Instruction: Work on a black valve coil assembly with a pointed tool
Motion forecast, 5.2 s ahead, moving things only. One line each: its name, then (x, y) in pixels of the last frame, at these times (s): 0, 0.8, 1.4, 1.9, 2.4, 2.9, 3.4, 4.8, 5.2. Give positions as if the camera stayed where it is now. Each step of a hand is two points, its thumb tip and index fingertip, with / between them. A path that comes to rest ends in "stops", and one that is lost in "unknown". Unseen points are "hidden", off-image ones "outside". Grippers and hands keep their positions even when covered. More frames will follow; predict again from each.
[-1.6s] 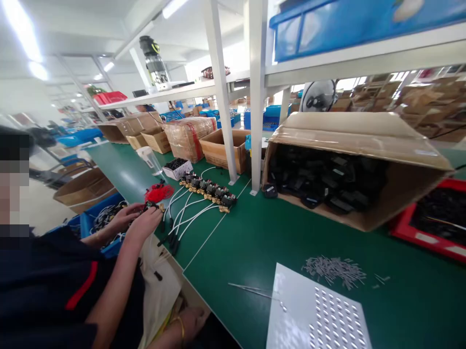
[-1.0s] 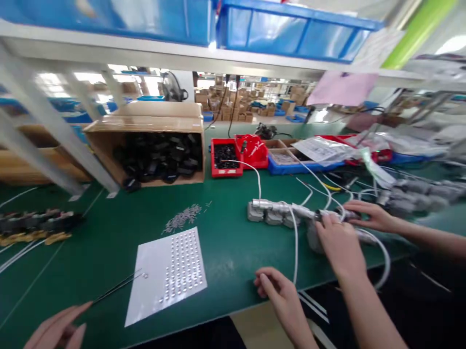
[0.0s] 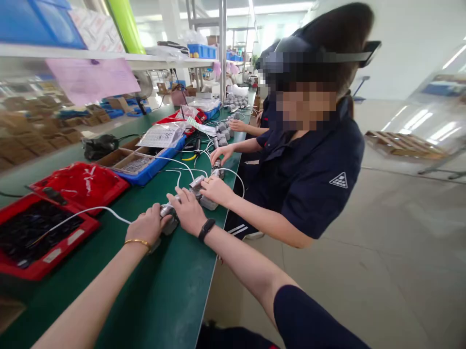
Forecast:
bunch of silver valves with white cables: (172, 211) (177, 204) (174, 205) (177, 203) (169, 197) (164, 185) (169, 187) (178, 190) (178, 190)
left hand: (170, 215)/(161, 214) (170, 210)/(163, 209) (165, 212)/(160, 214) (168, 212)/(162, 212) (165, 208)/(161, 208) (163, 193)/(161, 193) (161, 191)/(159, 189) (52, 258)/(51, 258) (62, 253)/(50, 255)
right hand: (179, 208)/(171, 198) (177, 206)/(170, 195) (166, 180)/(168, 181) (180, 190)/(185, 176) (172, 190)/(171, 189) (161, 187)/(156, 186) (167, 190)/(162, 190) (99, 254)/(105, 257) (163, 200)/(168, 205)

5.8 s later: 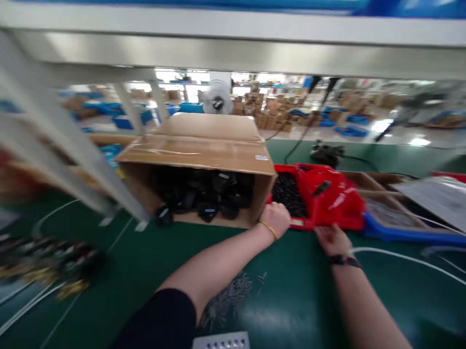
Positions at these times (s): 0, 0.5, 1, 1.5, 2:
left hand: (287, 219)/(283, 218) (190, 265)/(191, 249) outside outside outside
right hand: (304, 213)/(300, 216) (327, 249)/(323, 246) outside/(307, 313) (278, 255)/(276, 239) outside

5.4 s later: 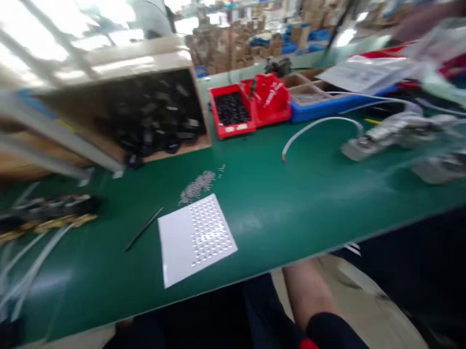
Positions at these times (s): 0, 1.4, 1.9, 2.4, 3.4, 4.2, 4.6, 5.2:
metal tweezers: (144, 229) (144, 229) (144, 229) (144, 229) (212, 247) (213, 237) (214, 231) (219, 230)
black valve coil assembly with white cable: (84, 207) (84, 207) (84, 207) (91, 210) (136, 218) (125, 243) (179, 278) (179, 275)

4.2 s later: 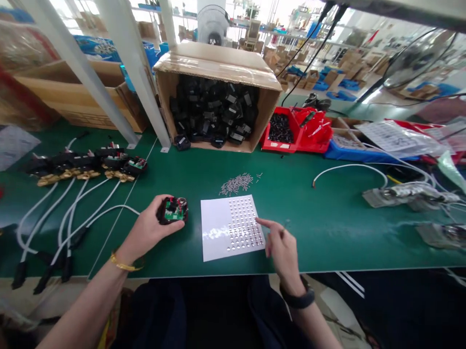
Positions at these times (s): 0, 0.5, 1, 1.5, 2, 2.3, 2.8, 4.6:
metal tweezers: (251, 230) (255, 225) (258, 226) (259, 225) (247, 214) (234, 213) (235, 211) (249, 124)
black valve coil assembly with white cable: (173, 210) (218, 250) (219, 243) (218, 242) (201, 211) (199, 212) (199, 211) (196, 201)
left hand: (186, 225)/(179, 203) (220, 276)/(230, 227) (223, 268)/(230, 220) (222, 267)/(229, 223) (211, 228)/(198, 201) (208, 227)/(197, 200) (209, 226)/(198, 200) (200, 212)/(188, 194)
right hand: (271, 223)/(256, 223) (240, 219)/(241, 222) (242, 218)/(242, 223) (241, 219)/(243, 222) (242, 207)/(241, 211) (223, 207)/(225, 211) (220, 206)/(223, 209) (238, 127)/(242, 134)

